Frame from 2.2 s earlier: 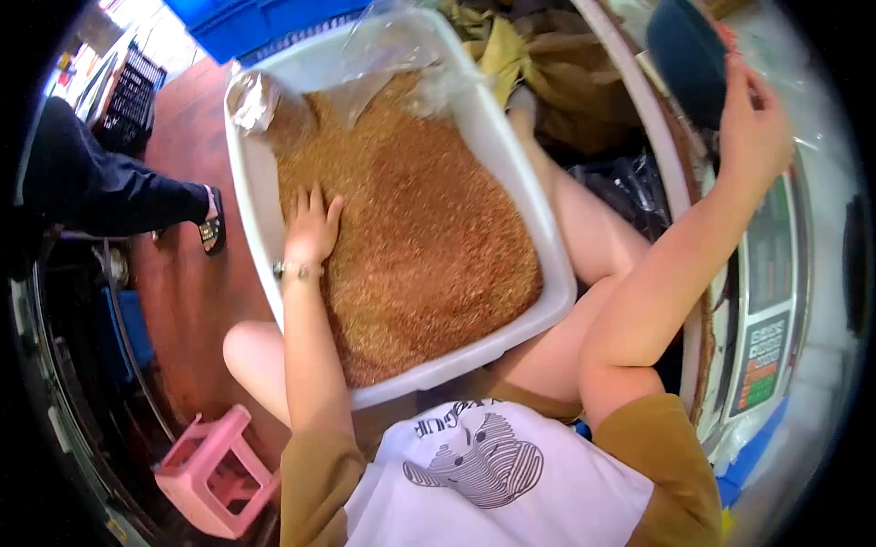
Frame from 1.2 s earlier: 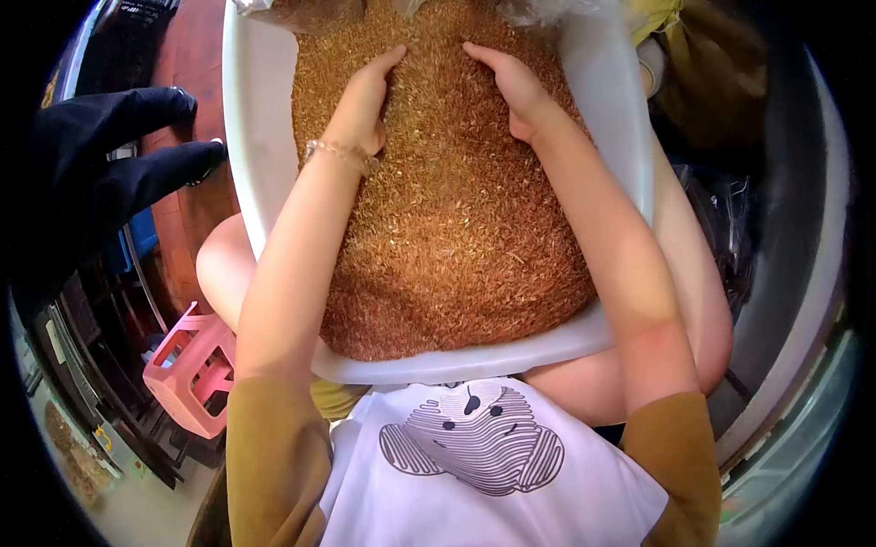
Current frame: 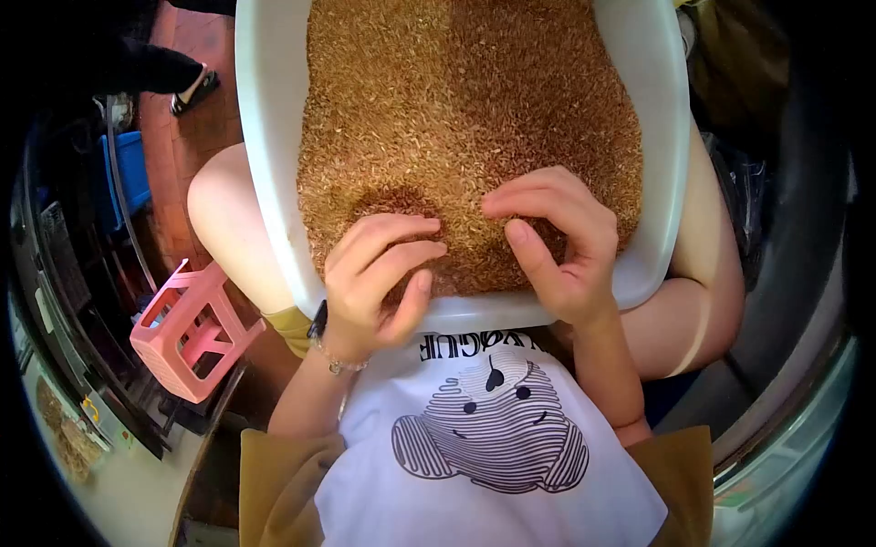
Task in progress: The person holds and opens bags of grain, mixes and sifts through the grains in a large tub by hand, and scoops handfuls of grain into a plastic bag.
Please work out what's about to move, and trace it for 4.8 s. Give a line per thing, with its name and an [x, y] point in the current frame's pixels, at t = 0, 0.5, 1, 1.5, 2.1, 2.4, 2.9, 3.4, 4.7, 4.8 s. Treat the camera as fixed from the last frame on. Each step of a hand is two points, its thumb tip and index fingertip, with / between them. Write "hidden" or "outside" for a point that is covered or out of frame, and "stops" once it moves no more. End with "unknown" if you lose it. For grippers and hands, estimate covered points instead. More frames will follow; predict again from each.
reddish-brown grain: [465, 144] [465, 144] [465, 144] [436, 172] [471, 136] [459, 141] [423, 147] [423, 147] [472, 122] [474, 119]
left hand: [424, 264]/[430, 243] [272, 214]/[305, 161] [214, 224]/[256, 166] [214, 218]/[264, 172] [213, 188]/[258, 149] [187, 169]/[205, 123] [198, 156]/[217, 108] [220, 128]/[273, 84] outside outside
right hand: [511, 219]/[500, 204] [579, 166]/[537, 166] [528, 172]/[519, 156] [414, 119]/[476, 50] [322, 215]/[324, 141] [339, 274]/[314, 220] [508, 58]/[490, 38] [439, 104]/[424, 91] outside outside

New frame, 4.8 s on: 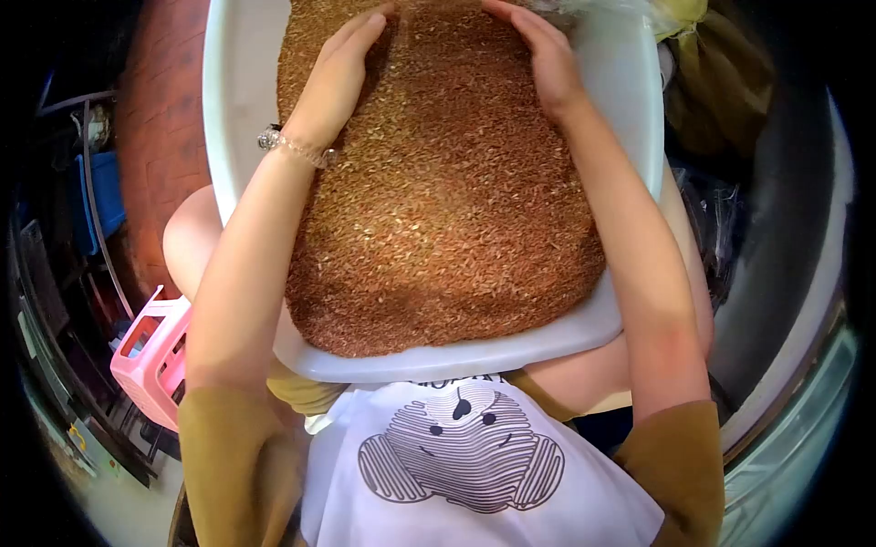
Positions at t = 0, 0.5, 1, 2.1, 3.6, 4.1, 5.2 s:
reddish-brown grain: [441, 171] [441, 186] [438, 176] [428, 231] [441, 167] [440, 173] [424, 210]
left hand: [372, 16]/[391, 12] [389, 47]/[422, 55] [351, 79]/[381, 84] [378, 335]/[392, 319] [378, 15]/[398, 9] [375, 47]/[423, 50] [322, 193]/[384, 180]
right hand: [513, 15]/[485, 3] [474, 49]/[435, 44] [509, 67]/[458, 68] [530, 304]/[531, 296] [491, 7]/[457, 10] [480, 41]/[431, 49] [487, 176]/[423, 175]

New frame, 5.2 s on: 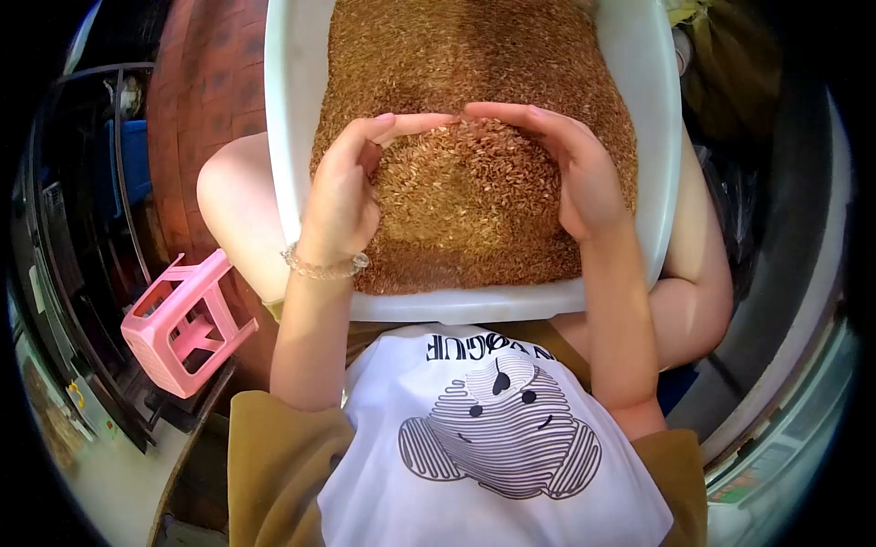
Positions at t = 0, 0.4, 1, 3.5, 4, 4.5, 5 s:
left hand: [384, 116]/[439, 114] [381, 151]/[414, 104] [341, 179]/[371, 132] unknown
right hand: [535, 109]/[478, 106] [542, 140]/[497, 96] [624, 160]/[604, 126] unknown

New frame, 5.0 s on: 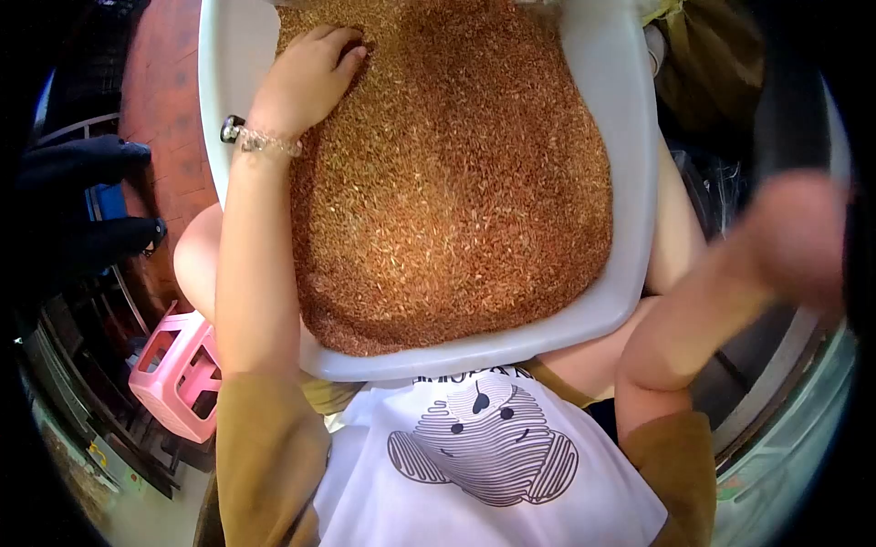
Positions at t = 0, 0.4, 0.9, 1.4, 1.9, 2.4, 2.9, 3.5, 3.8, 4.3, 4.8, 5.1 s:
reddish-brown grain: [445, 178] [445, 178] [445, 178] [445, 178] [445, 178] [445, 178] [445, 158] [451, 189] [449, 177] [449, 186] [465, 207] [432, 153]
left hand: [357, 50]/[352, 34] [359, 47]/[361, 34] [375, 53]/[372, 47] [371, 47]/[372, 37] [364, 34]/[372, 24] [372, 53]/[381, 24] [427, 77]/[418, 65] [429, 93]/[422, 97] [399, 76]/[398, 66] [370, 26]/[397, 26] [357, 72]/[382, 75] [349, 78]/[387, 77]

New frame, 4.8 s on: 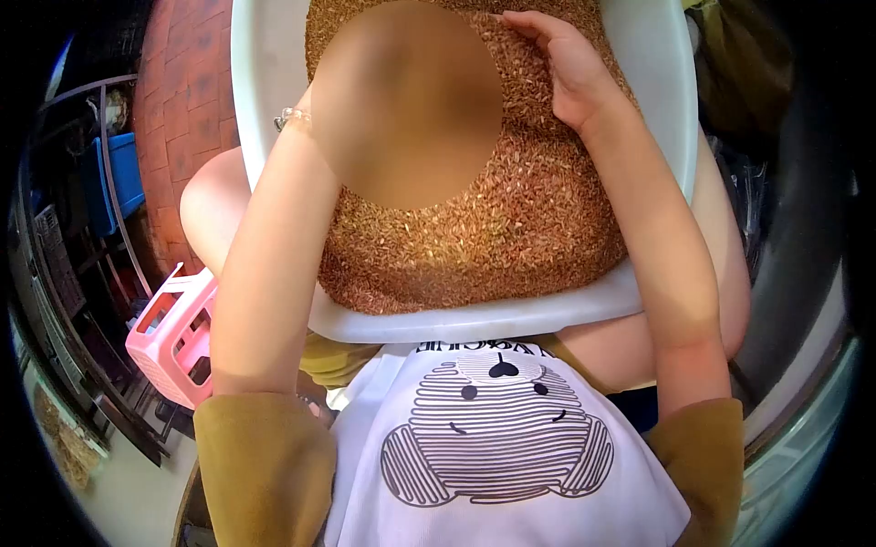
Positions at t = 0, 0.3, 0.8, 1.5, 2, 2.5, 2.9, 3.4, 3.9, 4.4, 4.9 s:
reddish-brown grain: [500, 171] [476, 109] [473, 197] [475, 150] [475, 154] [473, 166] [477, 136] [471, 118] [477, 175] [475, 147] [475, 147]
left hand: [402, 19]/[427, 25] [402, 10]/[440, 16] [393, 183]/[452, 186] [425, 293]/[428, 273] outside outside/[479, 8] [438, 14]/[462, 33] [386, 11]/[433, 23] [397, 164]/[474, 167] [483, 349]/[489, 295] [345, 321]/[428, 210]
right hand: [514, 11]/[489, 13] [547, 12]/[494, 9] [563, 193]/[508, 193] [559, 257]/[551, 242] outside [504, 5]/[478, 10] [514, 14]/[481, 27] [541, 29]/[480, 43] [571, 193]/[513, 192] [527, 303]/[520, 292] [568, 267]/[557, 256]

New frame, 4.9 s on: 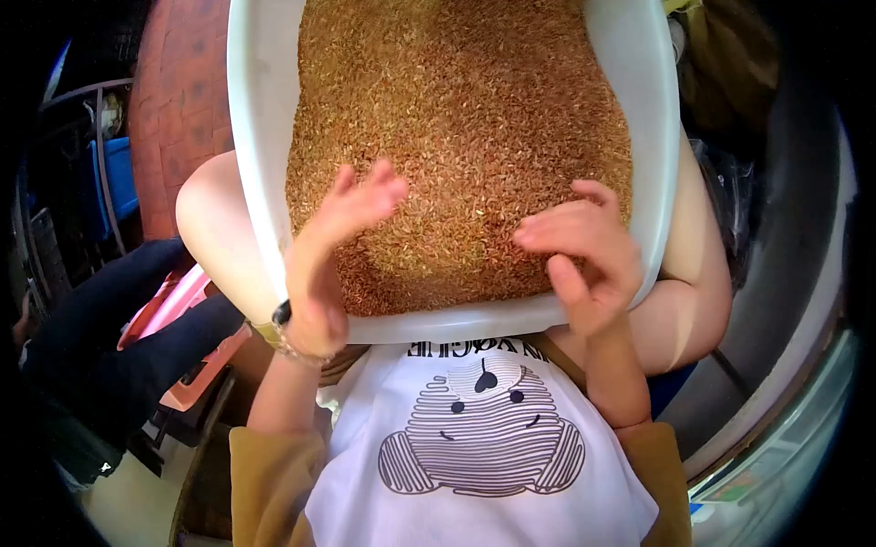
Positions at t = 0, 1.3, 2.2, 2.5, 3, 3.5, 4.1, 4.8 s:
reddish-brown grain: [458, 150] [458, 150] [458, 150] [456, 136] [453, 150] [454, 152] [457, 139] [452, 110]
left hand: [312, 303]/[398, 199] [377, 47]/[365, 25] [381, 19]/[371, 8] [387, 22]/[381, 9] [431, 26]/[423, 14] [437, 17]/[441, 17] [437, 39]/[444, 52] [372, 14]/[408, 13]
right hand: [544, 253]/[531, 242] [550, 32]/[532, 7] [612, 5]/outside [563, 9]/outside [525, 17]/[499, 8] [488, 25]/[458, 21] [488, 40]/[464, 46] [522, 28]/[485, 17]

